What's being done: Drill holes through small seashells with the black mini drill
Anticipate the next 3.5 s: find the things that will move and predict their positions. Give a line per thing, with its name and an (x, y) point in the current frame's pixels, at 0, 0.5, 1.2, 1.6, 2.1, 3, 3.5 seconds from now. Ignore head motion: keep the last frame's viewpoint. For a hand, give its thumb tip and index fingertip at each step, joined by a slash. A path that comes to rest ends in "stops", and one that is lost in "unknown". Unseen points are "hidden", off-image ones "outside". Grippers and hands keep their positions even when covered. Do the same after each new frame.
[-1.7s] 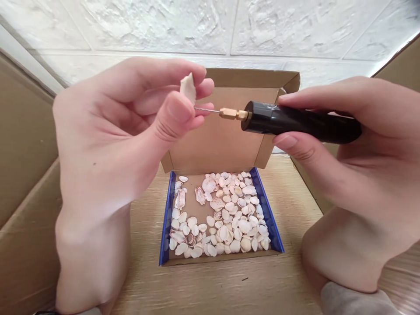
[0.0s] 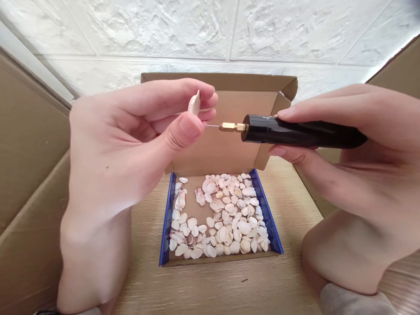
black mini drill: (297, 133) (298, 138) (289, 145) (287, 148) (288, 148) (289, 138) (294, 133)
left hand: (211, 127)/(221, 98) (211, 124)/(218, 98) (210, 124)/(215, 101) (214, 129)/(219, 102) (214, 130)/(218, 101) (206, 118)/(207, 94) (204, 111)/(211, 94)
right hand: (286, 144)/(276, 128) (284, 148)/(279, 129) (272, 154)/(267, 146) (271, 155)/(265, 148) (270, 154)/(262, 149) (275, 146)/(271, 132) (283, 146)/(281, 128)

